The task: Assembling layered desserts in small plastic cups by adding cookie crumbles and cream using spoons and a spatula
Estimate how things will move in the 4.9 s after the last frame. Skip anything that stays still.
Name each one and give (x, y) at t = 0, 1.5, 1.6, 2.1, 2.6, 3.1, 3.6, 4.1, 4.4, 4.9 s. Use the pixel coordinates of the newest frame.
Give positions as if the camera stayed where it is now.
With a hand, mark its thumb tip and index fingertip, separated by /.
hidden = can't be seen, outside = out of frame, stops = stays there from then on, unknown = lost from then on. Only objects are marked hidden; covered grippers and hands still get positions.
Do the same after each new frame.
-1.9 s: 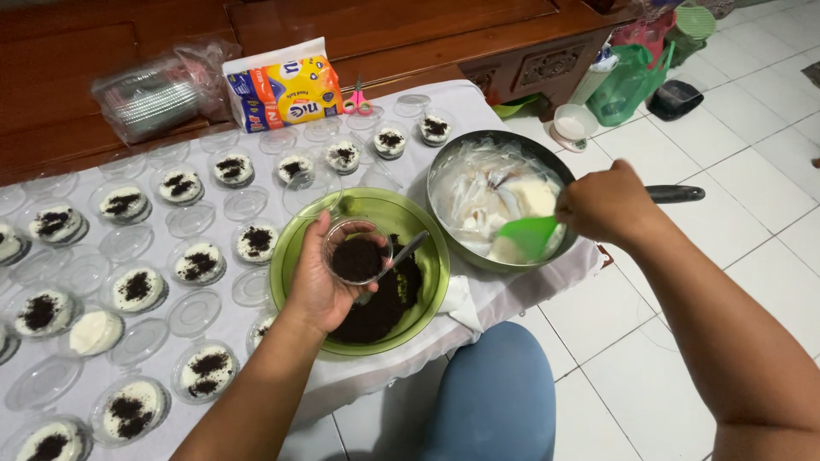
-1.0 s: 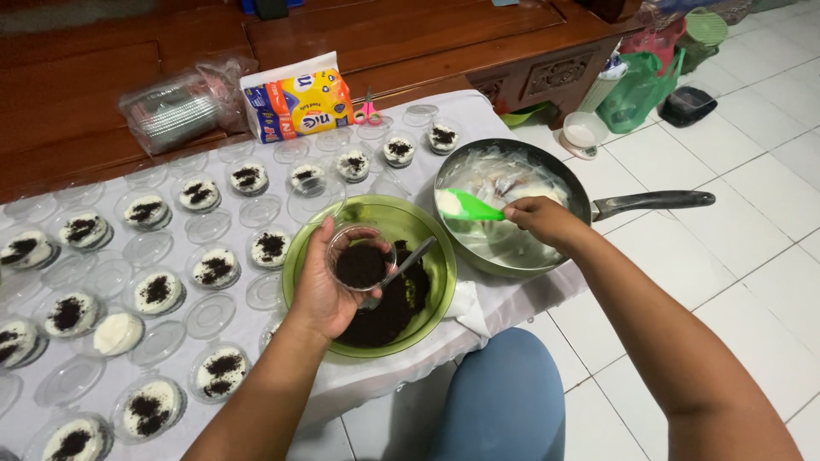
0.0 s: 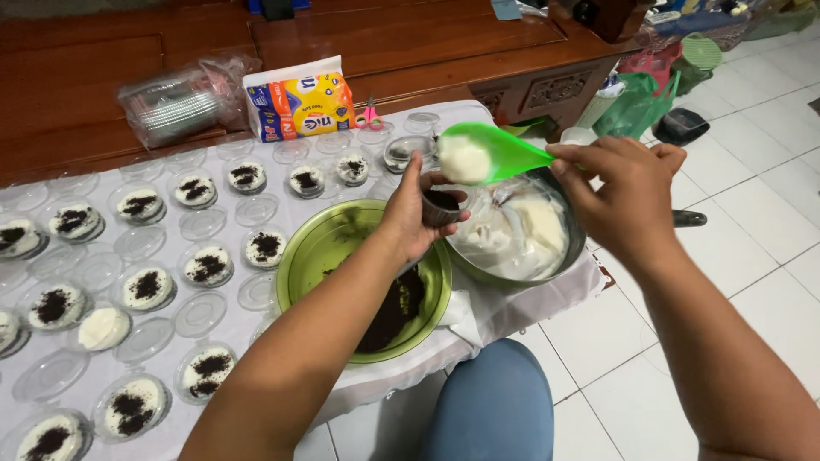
green plastic spatula: (525, 156) (487, 183) (490, 177) (480, 188) (489, 190) (484, 202) (484, 207) (478, 212) (480, 211) (504, 191)
clear plastic cup with hinged lid: (442, 201) (428, 218) (426, 220) (418, 223) (413, 225) (413, 223) (401, 223) (411, 235) (413, 235) (421, 242)
left hand: (416, 152)/(450, 179) (394, 178)/(440, 196) (391, 176)/(439, 195) (387, 181)/(429, 200) (379, 184)/(426, 201) (378, 184)/(426, 208) (354, 185)/(409, 187) (378, 201)/(417, 212) (379, 200)/(412, 211) (407, 205)/(431, 216)
right hand: (557, 162)/(549, 154) (523, 177)/(520, 175) (532, 173)/(531, 176) (524, 184)/(514, 184) (534, 190)/(530, 186) (525, 203)/(519, 203) (534, 209)/(525, 207) (527, 212)/(517, 212) (524, 217)/(516, 212) (534, 215)/(530, 197)

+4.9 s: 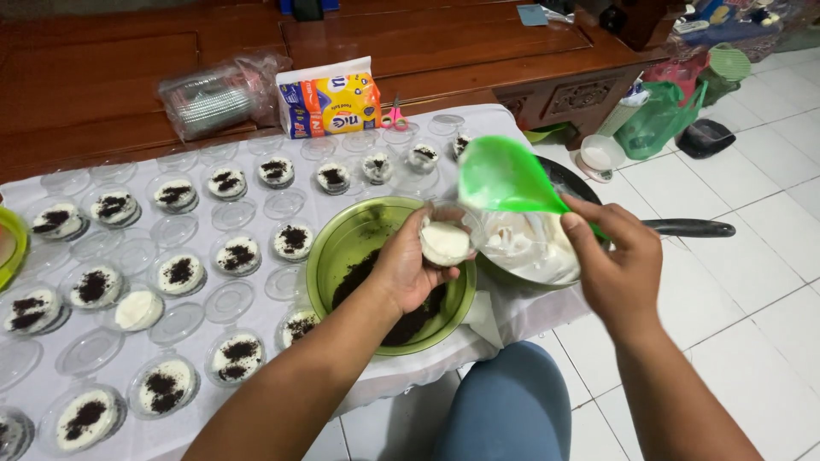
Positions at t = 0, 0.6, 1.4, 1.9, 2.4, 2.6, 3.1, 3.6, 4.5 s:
green plastic spatula: (536, 190) (557, 253) (554, 268) stops
clear plastic cup with hinged lid: (447, 238) (417, 227) (421, 244) (454, 213) (410, 206) (364, 191) (326, 190) (334, 203) (315, 209)
left hand: (435, 201)/(457, 213) (403, 198)/(431, 200) (415, 213)/(441, 229) (399, 215)/(416, 221) (398, 234)/(399, 232) (336, 213)/(344, 215) (264, 217)/(277, 223) (265, 214)/(279, 221) (354, 220)/(359, 223)
right hand: (563, 215)/(561, 196) (595, 252)/(594, 266) (451, 226)/(442, 214) (488, 195)/(481, 183) (448, 188)/(441, 184) (400, 172)/(397, 168) (345, 177)/(345, 172) (353, 190)/(351, 185) (417, 175)/(429, 174)

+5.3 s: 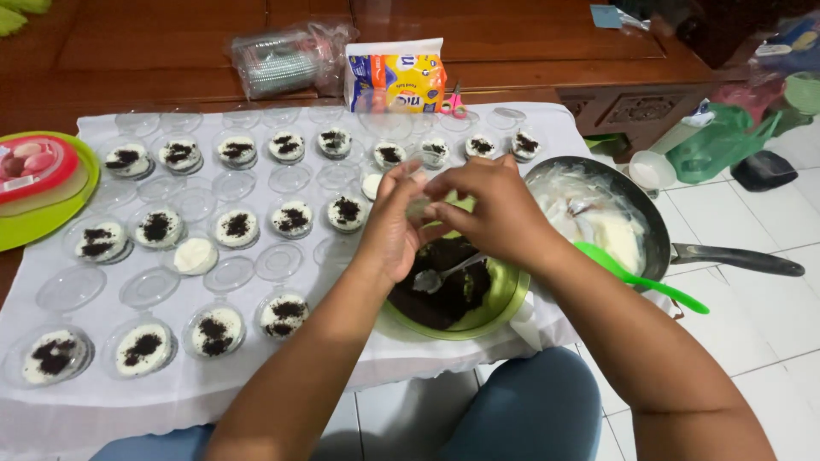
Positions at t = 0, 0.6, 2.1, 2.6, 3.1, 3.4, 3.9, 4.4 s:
clear plastic cup with hinged lid: (423, 199) (394, 200) (396, 207) (439, 225) (452, 240) (451, 242) (419, 233) (420, 236)
metal spoon: (451, 270) (464, 243) (482, 261) (479, 205) (481, 230) (480, 240) (523, 210) (468, 276)
left hand: (423, 175)/(415, 164) (374, 189)/(382, 178) (377, 194)/(384, 183) (413, 192)/(444, 206) (430, 206)/(454, 213) (429, 210)/(455, 211) (389, 202)/(424, 201) (391, 203)/(424, 204)
right hand: (433, 210)/(428, 196) (471, 235)/(466, 238) (504, 262)/(499, 258) (517, 206)/(513, 205) (522, 228)/(520, 229) (523, 230)/(526, 242) (574, 207)/(568, 209) (572, 248)/(562, 238)

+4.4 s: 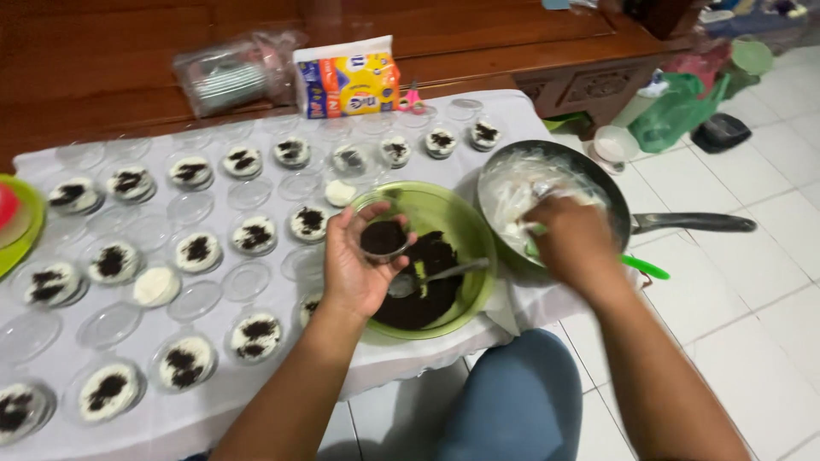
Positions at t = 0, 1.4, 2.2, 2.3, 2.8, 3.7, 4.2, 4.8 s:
green plastic spatula: (624, 260) (557, 238) (561, 221) (559, 205) (606, 234) (524, 239) (511, 205) (584, 150)
clear plastic cup with hinged lid: (383, 238) (383, 245) (381, 244) (380, 243) (382, 246) (381, 244) (385, 245) (464, 210)
left hand: (349, 208)/(384, 206) (348, 220)/(388, 218) (347, 219)/(387, 218) (347, 220)/(387, 217) (351, 223)/(387, 221) (346, 219)/(387, 218) (351, 218)/(392, 217) (440, 172)/(467, 182)
right hand: (536, 232)/(526, 223) (584, 223)/(589, 227) (587, 213)/(584, 205) (583, 203)/(577, 193) (647, 217)/(649, 231) (542, 242)/(540, 239) (534, 220)/(524, 221) (614, 170)/(600, 161)

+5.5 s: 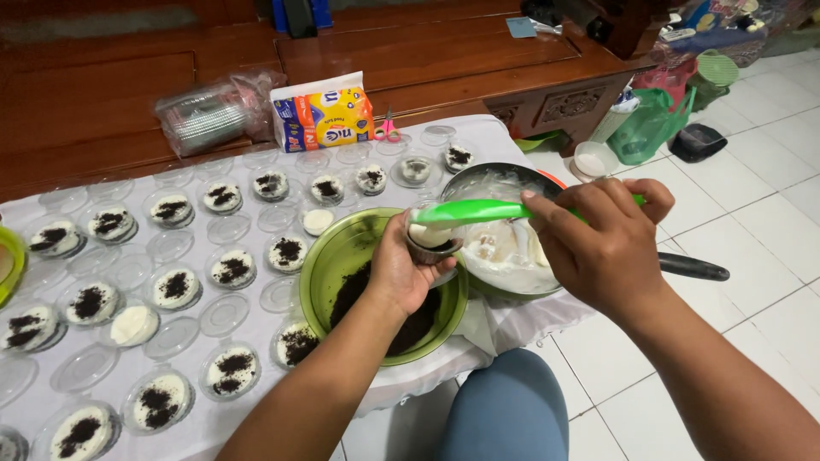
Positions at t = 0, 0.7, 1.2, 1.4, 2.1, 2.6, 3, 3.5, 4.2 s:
green plastic spatula: (506, 210) (505, 221) (511, 214) (512, 219) (520, 209) (543, 192) (506, 249) (482, 223) (485, 246)
clear plastic cup with hinged lid: (433, 237) (434, 240) (438, 243) (440, 243) (446, 242) (437, 239) (405, 240) (395, 239) (396, 240)
left hand: (408, 212)/(435, 216) (413, 215)/(433, 210) (415, 221)/(445, 217) (415, 218)/(441, 216) (427, 218)/(452, 215) (420, 214)/(443, 214) (388, 218)/(412, 214) (378, 220)/(404, 214) (381, 222)/(405, 215)
right hand: (536, 208)/(525, 200) (540, 220)/(530, 210) (560, 216)/(541, 203) (554, 219)/(538, 209) (553, 227)/(548, 209) (558, 217)/(552, 207) (531, 244)/(531, 245) (504, 230)/(500, 233) (508, 248)/(506, 247)

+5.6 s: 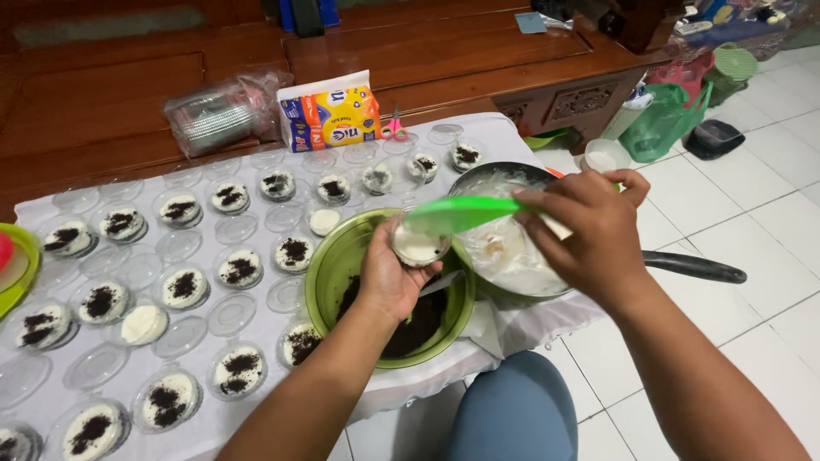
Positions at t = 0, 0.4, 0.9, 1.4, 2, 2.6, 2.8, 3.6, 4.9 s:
green plastic spatula: (493, 207) (487, 216) (489, 217) (502, 211) (504, 215) (502, 220) (505, 220) (521, 205) (574, 264)
clear plastic cup with hinged lid: (420, 239) (418, 239) (420, 240) (420, 241) (424, 241) (429, 243) (430, 243) (435, 248) (429, 264)
left hand: (398, 219)/(418, 220) (394, 218)/(420, 216) (400, 216)/(425, 214) (403, 217)/(424, 223) (409, 218)/(429, 226) (413, 220)/(433, 227) (413, 221)/(433, 228) (422, 224)/(444, 226) (411, 240)/(429, 236)
right hand: (520, 214)/(517, 206) (521, 210)/(518, 212) (524, 213)/(523, 214) (535, 215)/(533, 206) (539, 224)/(537, 211) (534, 229)/(534, 215) (537, 233)/(540, 216) (546, 226)/(548, 212) (424, 307)/(428, 243)

